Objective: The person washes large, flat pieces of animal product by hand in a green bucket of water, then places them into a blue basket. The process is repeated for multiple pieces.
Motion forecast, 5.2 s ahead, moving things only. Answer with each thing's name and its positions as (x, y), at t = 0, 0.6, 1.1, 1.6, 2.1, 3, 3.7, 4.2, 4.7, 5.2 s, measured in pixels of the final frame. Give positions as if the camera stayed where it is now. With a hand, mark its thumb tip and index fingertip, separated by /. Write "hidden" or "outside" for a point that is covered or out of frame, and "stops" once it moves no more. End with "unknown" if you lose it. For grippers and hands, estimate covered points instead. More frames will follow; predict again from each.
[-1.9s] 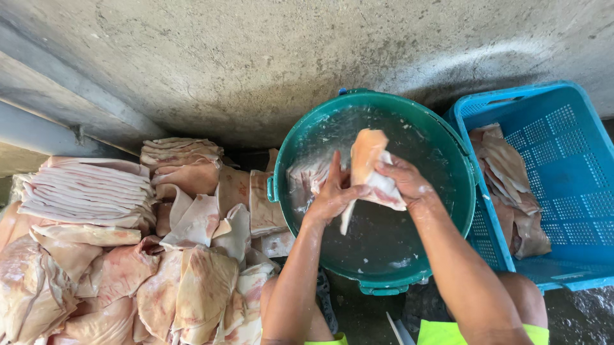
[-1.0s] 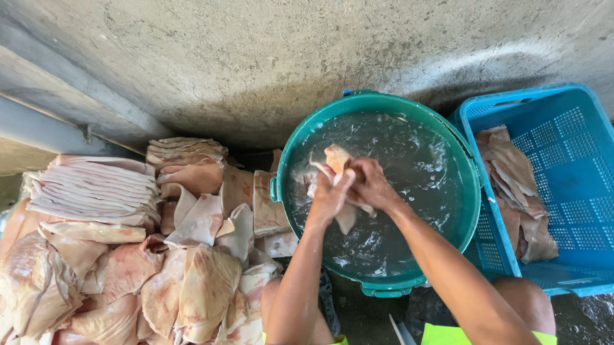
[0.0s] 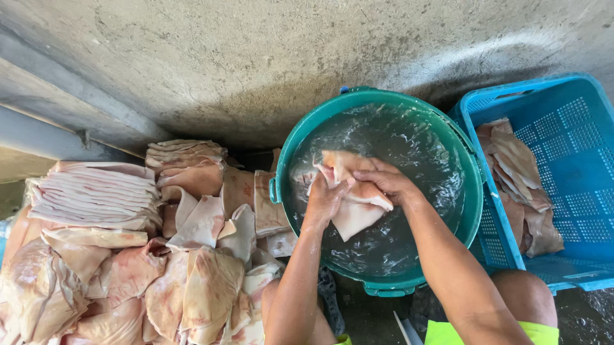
pork skin bunch with red stamp: (353, 192) (376, 166) (378, 172) (378, 179) (370, 189) (358, 187) (359, 171) (352, 190) (358, 200) (360, 207)
left hand: (348, 184)/(340, 168) (361, 180)/(363, 164) (384, 186)/(359, 160) (365, 179)/(356, 162) (357, 180)/(347, 162) (345, 179)/(327, 163) (344, 176)/(312, 160) (338, 184)/(315, 161) (333, 179)/(315, 168) (343, 177)/(329, 165)
right hand: (359, 171)/(357, 164) (390, 152)/(379, 150) (390, 155)/(380, 152) (403, 144)/(411, 135) (380, 153)/(392, 143) (389, 190)/(400, 179) (357, 182)/(355, 172) (358, 151)/(357, 145) (354, 174)/(361, 170) (379, 193)/(375, 186)

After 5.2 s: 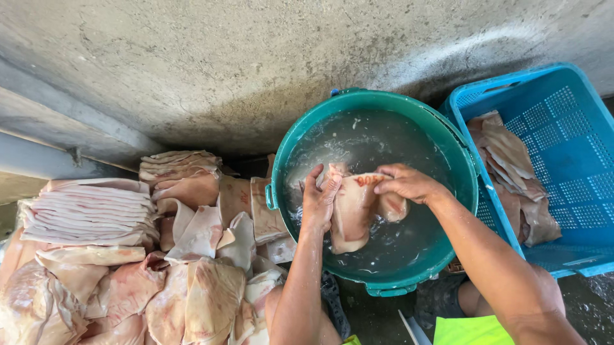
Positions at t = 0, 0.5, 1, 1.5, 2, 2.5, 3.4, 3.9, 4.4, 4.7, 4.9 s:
pork skin bunch with red stamp: (357, 205) (361, 186) (358, 189) (369, 186) (480, 152) (561, 187) (511, 219) (537, 205) stops
left hand: (337, 177)/(323, 165) (333, 174)/(316, 165) (319, 171)/(318, 162) (348, 175)/(331, 151) (461, 163)/(412, 124) (539, 185)/(500, 156) (511, 231)/(484, 200) (541, 224)/(528, 184) (529, 173)/(522, 127) (441, 175)/(418, 134) (381, 190)/(351, 155)
right hand: (375, 189)/(371, 183) (382, 175)/(375, 157) (375, 181)/(367, 171) (377, 181)/(370, 164) (476, 162)/(472, 141) (560, 188)/(566, 165) (528, 223)/(536, 214) (545, 206)/(553, 196) (521, 155)/(532, 134) (432, 161)/(435, 134) (371, 182)/(370, 150)

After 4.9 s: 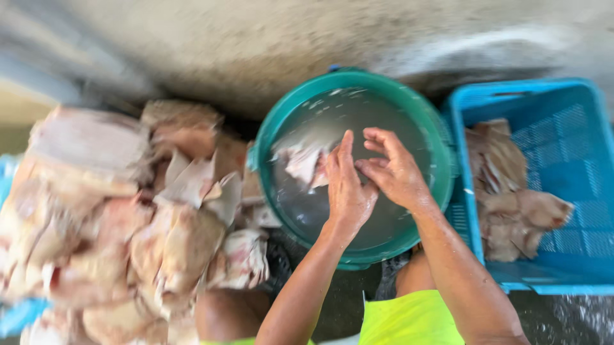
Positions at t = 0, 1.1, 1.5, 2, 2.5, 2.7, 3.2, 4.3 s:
tan pork skin stack with red streaks: (192, 249) (192, 249) (201, 226) (208, 223) (199, 231) (182, 240) (110, 203) (357, 163)
left hand: (371, 173)/(347, 131) (190, 233)/(154, 236) (206, 245)/(179, 237) (209, 235)/(195, 228) (192, 238)/(174, 236) (179, 248)/(159, 249) (119, 206)/(91, 207) (352, 167)/(336, 142)
right hand: (362, 163)/(369, 132) (205, 217)/(222, 194) (212, 219)/(231, 208) (221, 226)/(222, 211) (218, 228)/(216, 218) (204, 234)/(202, 219) (159, 180)/(159, 153) (373, 146)/(385, 124)

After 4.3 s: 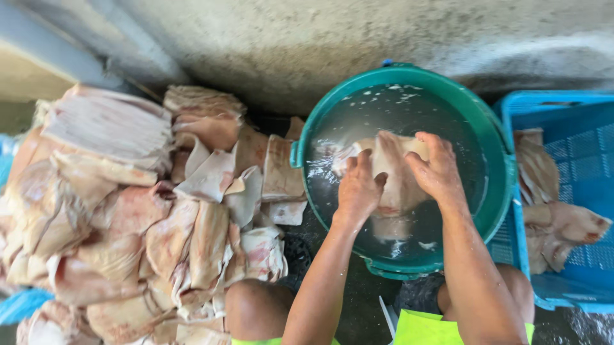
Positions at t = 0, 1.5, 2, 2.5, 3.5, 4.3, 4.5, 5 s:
tan pork skin stack with red streaks: (393, 174) hidden hidden (380, 205) (380, 205) hidden hidden hidden
long curved pork skin pieces: (203, 172) (230, 164) (209, 145) (310, 116) (442, 182) stops
pinkish pork skin scraps: (299, 134) (299, 134) (299, 134) (299, 134) (299, 134) (299, 134) (299, 134) (314, 138)
left hand: (386, 177)/(369, 150) (222, 181)/(212, 179) (209, 181)/(202, 180) (301, 194)/(296, 159) (310, 199)/(309, 189) (272, 180)/(267, 163) (273, 173)/(268, 155) (273, 174)/(264, 156)
right hand: (408, 156)/(420, 134) (228, 173)/(228, 175) (215, 164)/(208, 170) (324, 157)/(300, 148) (303, 202)/(304, 192) (295, 159)/(307, 144) (299, 152)/(308, 140) (321, 153)/(327, 147)

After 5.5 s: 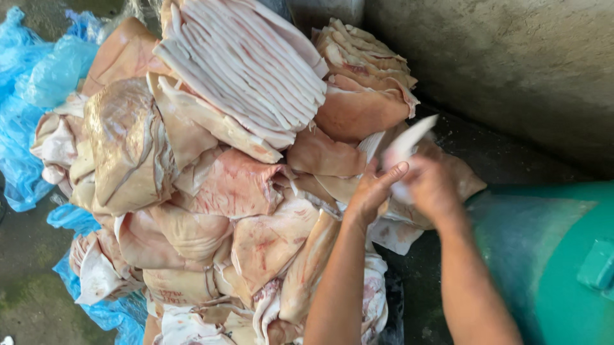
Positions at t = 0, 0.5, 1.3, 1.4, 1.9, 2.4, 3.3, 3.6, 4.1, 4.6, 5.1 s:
pinkish pork skin scraps: (408, 153) (306, 192) (319, 210) (323, 213) (363, 239) outside outside outside outside outside outside
left hand: (402, 171)/(384, 163) (305, 206)/(309, 197) (310, 231)/(315, 218) (313, 231)/(319, 221) (338, 256)/(344, 233) outside outside outside outside outside outside
right hand: (406, 180)/(401, 170) (318, 144)/(327, 126) (346, 176)/(344, 179) (347, 178)/(345, 181) (395, 235)/(385, 206) outside outside outside outside outside outside

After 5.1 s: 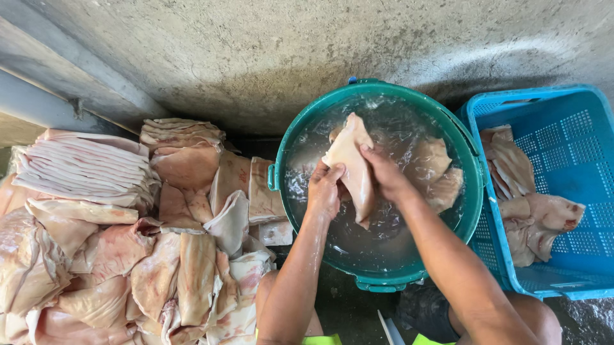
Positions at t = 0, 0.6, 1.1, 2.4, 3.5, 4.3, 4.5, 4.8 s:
pinkish pork skin scraps: (352, 163) (375, 182) (370, 205) (355, 186) (358, 187) (333, 163) (335, 160) (348, 188)
yellowish square pork skin piece: hidden hidden hidden hidden (416, 149) (353, 161) (351, 160) (362, 170)
left hand: (342, 167)/(341, 159) (362, 189)/(342, 163) (358, 197)/(351, 180) (355, 178)/(347, 156) (346, 170)/(348, 165) (352, 172)/(344, 163) (347, 177)/(340, 164) (360, 197)/(353, 171)
right hand: (365, 148)/(355, 142) (372, 167)/(380, 152) (344, 143)/(356, 135) (360, 176)/(358, 154) (432, 141)/(427, 132) (364, 180)/(376, 152) (355, 181)/(350, 160) (354, 182)/(346, 169)

